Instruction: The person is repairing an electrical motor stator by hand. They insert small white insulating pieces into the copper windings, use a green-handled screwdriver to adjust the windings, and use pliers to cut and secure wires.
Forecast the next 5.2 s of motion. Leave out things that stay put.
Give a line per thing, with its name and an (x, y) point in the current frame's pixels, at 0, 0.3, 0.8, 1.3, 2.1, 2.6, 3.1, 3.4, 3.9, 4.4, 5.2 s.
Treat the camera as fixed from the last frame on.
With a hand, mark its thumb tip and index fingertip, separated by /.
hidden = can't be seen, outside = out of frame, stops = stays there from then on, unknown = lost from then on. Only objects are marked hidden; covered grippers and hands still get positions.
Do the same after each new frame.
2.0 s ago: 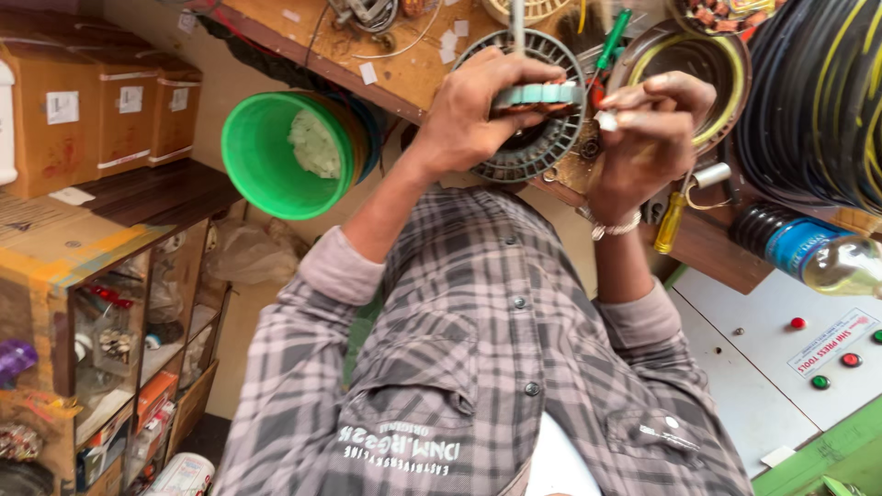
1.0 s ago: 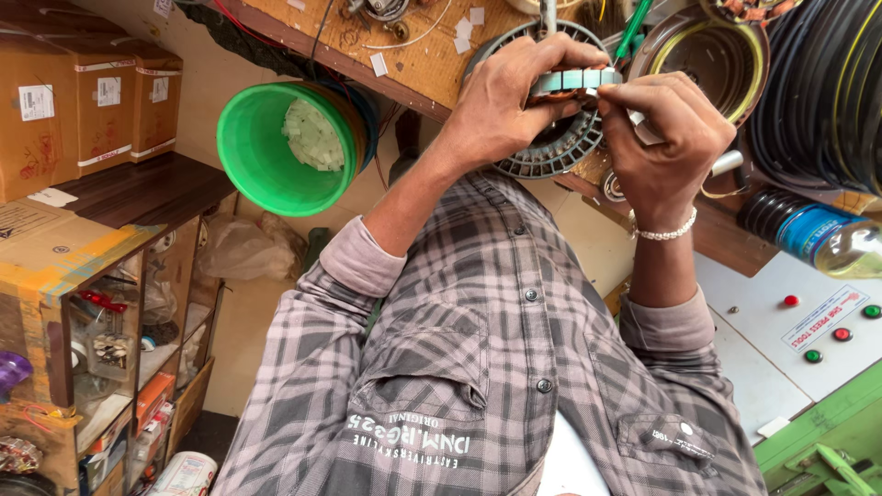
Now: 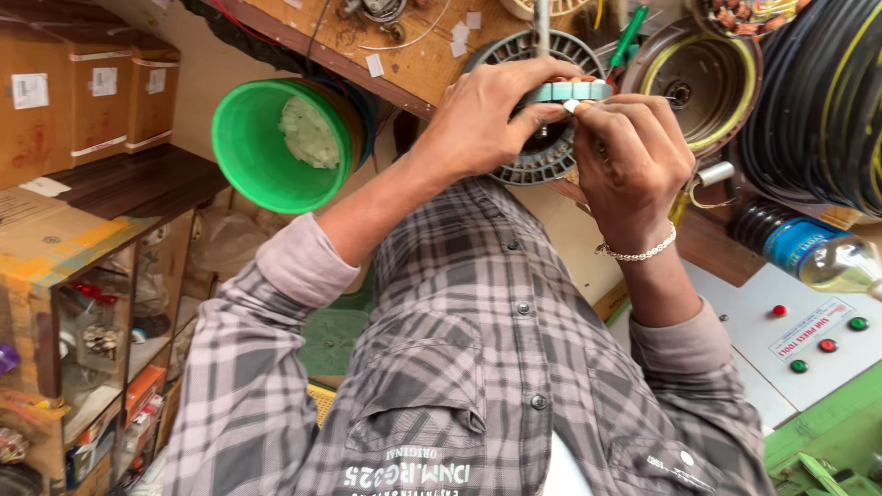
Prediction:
copper-wound motor stator with shaft: (565, 92) (563, 86) (573, 86) (574, 87) (547, 134) (532, 113) (521, 105) (517, 96) (525, 85) (548, 104) (552, 109)
left hand: (563, 110)/(576, 69) (564, 105)/(574, 60) (581, 104)/(586, 65) (578, 105)/(585, 65) (562, 170)/(556, 88) (538, 147)/(521, 95) (524, 133)/(508, 83) (524, 131)/(508, 88) (529, 131)/(513, 94) (548, 138)/(540, 85) (550, 138)/(558, 95)
right hand: (579, 111)/(586, 109) (583, 115)/(580, 102) (596, 105)/(590, 99) (595, 111)/(591, 103) (554, 155)/(575, 105) (527, 142)/(556, 88) (519, 132)/(543, 80) (517, 126)/(541, 84) (527, 123)/(545, 92) (550, 115)/(582, 76) (557, 120)/(590, 79)

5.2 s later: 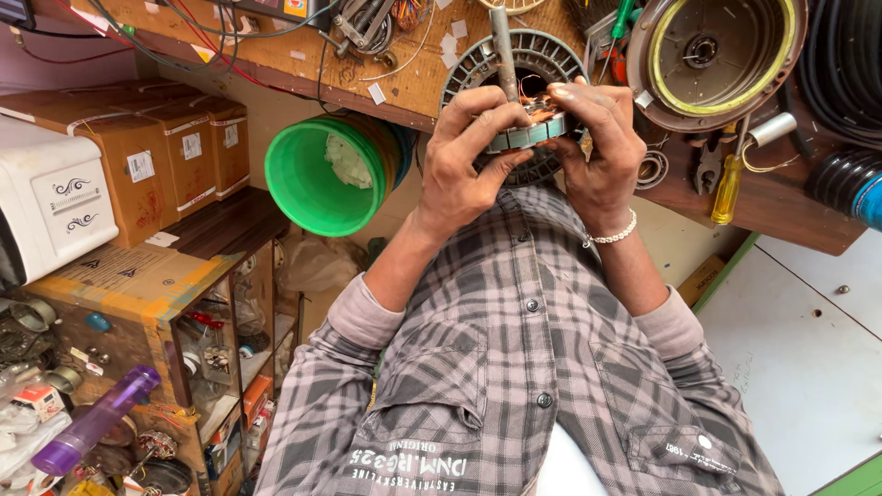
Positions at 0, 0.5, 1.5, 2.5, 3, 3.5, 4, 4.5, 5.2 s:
copper-wound motor stator with shaft: (524, 128) (528, 115) (539, 121) (548, 127) (560, 122) (568, 133) (607, 134) stops
green-handled screwdriver: (619, 26) (619, 26) (619, 26) (619, 26) (610, 144) (632, 113) (629, 128) (631, 248) (587, 180)
left hand: (531, 154)/(524, 116) (522, 143)/(506, 75) (527, 215)/(574, 120) (513, 165)/(540, 112) (534, 162)/(540, 106) (535, 179)/(550, 118) (567, 166)/(597, 121) (591, 174)/(624, 118) (585, 167)/(627, 95)
right hand: (533, 136)/(559, 91) (553, 132)/(571, 81) (642, 23)/(657, 23) (664, 134)/(653, 131) (622, 150)/(638, 128) (625, 148)/(650, 118) (660, 131)/(658, 141) (661, 219)/(657, 187) (594, 180)/(591, 155)

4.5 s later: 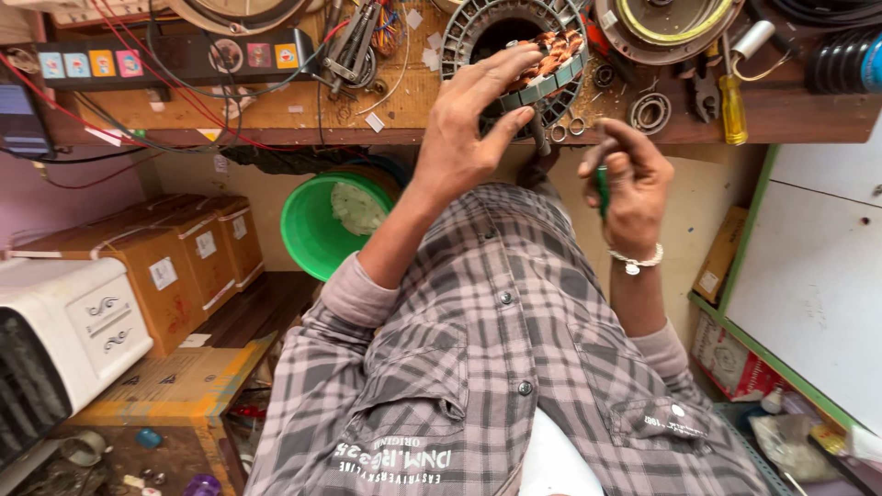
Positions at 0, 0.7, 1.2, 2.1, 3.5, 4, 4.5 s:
copper-wound motor stator with shaft: (535, 74) (530, 72) (525, 72) (501, 77) hidden hidden (390, 50)
green-handled screwdriver: (602, 186) (547, 122) (537, 119) (567, 182) hidden hidden hidden
left hand: (525, 115)/(531, 51) (519, 111)/(525, 29) (517, 115)/(531, 54) (489, 86)/(481, 77) unknown
right hand: (615, 146)/(602, 118) (536, 125)/(528, 104) (531, 132)/(523, 113) (554, 125)/(547, 116) (589, 27)/(593, 19) (633, 33)/(617, 42) (425, 104)/(441, 89)

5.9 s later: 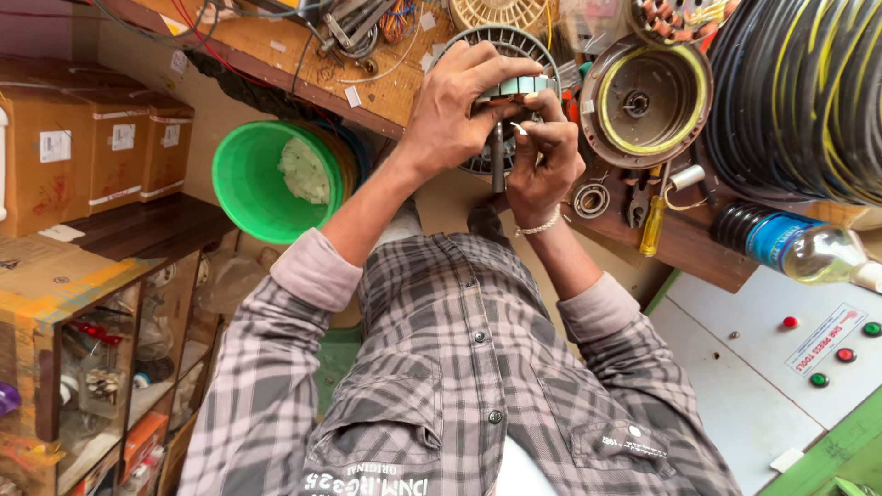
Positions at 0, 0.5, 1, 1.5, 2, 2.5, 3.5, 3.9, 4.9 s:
copper-wound motor stator with shaft: (510, 88) (502, 84) (493, 90) (492, 90) (490, 102) (483, 117) (492, 113) (502, 109) (516, 114)
small white insulating piece: (518, 128) (542, 92) (529, 89) (514, 96) (514, 111) (509, 121) (503, 126) (505, 124) (526, 128)
left hand: (513, 107)/(534, 69) (509, 106)/(515, 40) (499, 101)/(511, 70) (503, 121)/(499, 70) (494, 119)/(494, 50) (492, 138)/(486, 64) (490, 131)/(499, 65) (500, 125)/(509, 84) (494, 135)/(511, 107)
right hand: (518, 128)/(531, 125) (545, 88)/(557, 84) (538, 96)/(538, 88) (527, 101)/(526, 94) (521, 109)/(530, 105) (519, 121)/(521, 121) (512, 129)/(517, 128) (514, 130)/(515, 129) (528, 139)/(521, 130)

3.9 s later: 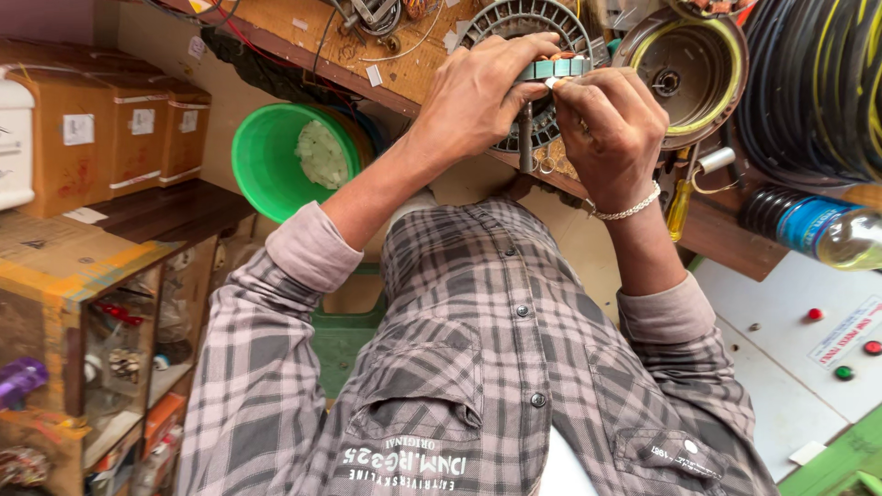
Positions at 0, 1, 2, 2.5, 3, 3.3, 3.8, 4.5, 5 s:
copper-wound motor stator with shaft: (546, 70) (558, 77) (554, 77) (521, 95) (529, 87) (530, 89) (528, 78) (529, 68) (533, 63)
small white insulating piece: (551, 83) (572, 88) (561, 89) hidden hidden hidden hidden hidden hidden
left hand: (542, 88)/(554, 43) (533, 101)/(554, 70) (543, 96)/(555, 64) (527, 138)/(528, 57) (534, 112)/(525, 63) (533, 118)/(527, 65) (535, 110)/(525, 62) (541, 107)/(530, 65) (542, 105)/(530, 68)
right hand: (560, 90)/(563, 87) (572, 101)/(568, 89) (570, 93)/(574, 88) (527, 123)/(558, 76) (528, 108)/(554, 70) (529, 112)/(554, 72) (527, 105)/(555, 68) stops

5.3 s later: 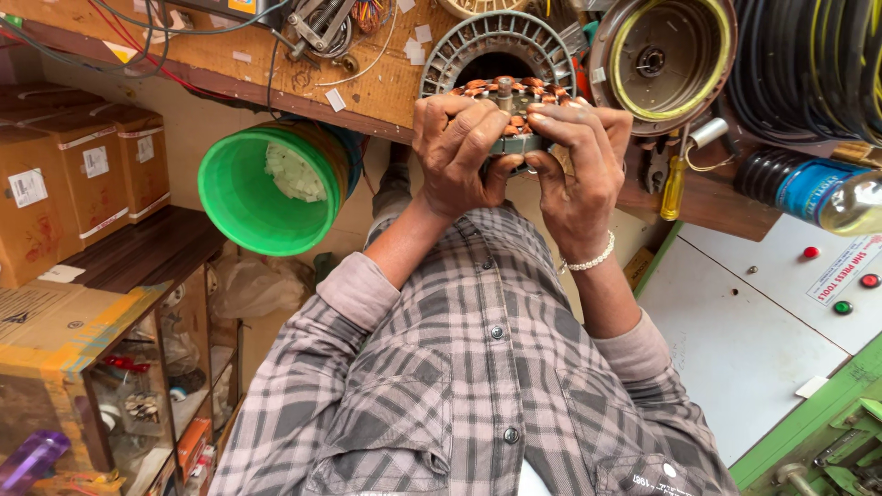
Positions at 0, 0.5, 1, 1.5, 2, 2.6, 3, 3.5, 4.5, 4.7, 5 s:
copper-wound motor stator with shaft: (510, 116) (525, 122) (514, 105) (516, 113) (504, 107) (509, 101) (515, 105) (533, 116) (543, 158) (547, 173) (556, 190)
green-handled screwdriver: (590, 32) (590, 32) (590, 32) (590, 32) (590, 32) (590, 32) (590, 32) (590, 32) (732, 120) (767, 197) (729, 166)
left hand: (523, 159)/(506, 113) (522, 173)/(499, 118) (513, 182)/(505, 140) (514, 166)/(511, 117) (494, 165)/(492, 99) (525, 161)/(514, 103) (535, 161)/(523, 116) (549, 174)/(536, 125) (508, 211)/(516, 171) (519, 221)/(530, 177) (555, 229)/(580, 168)
right hand: (514, 152)/(534, 119) (545, 157)/(568, 106) (555, 149)/(564, 117) (513, 162)/(541, 113) (514, 157)/(545, 112) (523, 155)/(551, 110) (528, 154)/(544, 117) (540, 167)/(564, 118) (752, 141)/(778, 124) (805, 206)/(803, 179) (709, 199)/(838, 160)

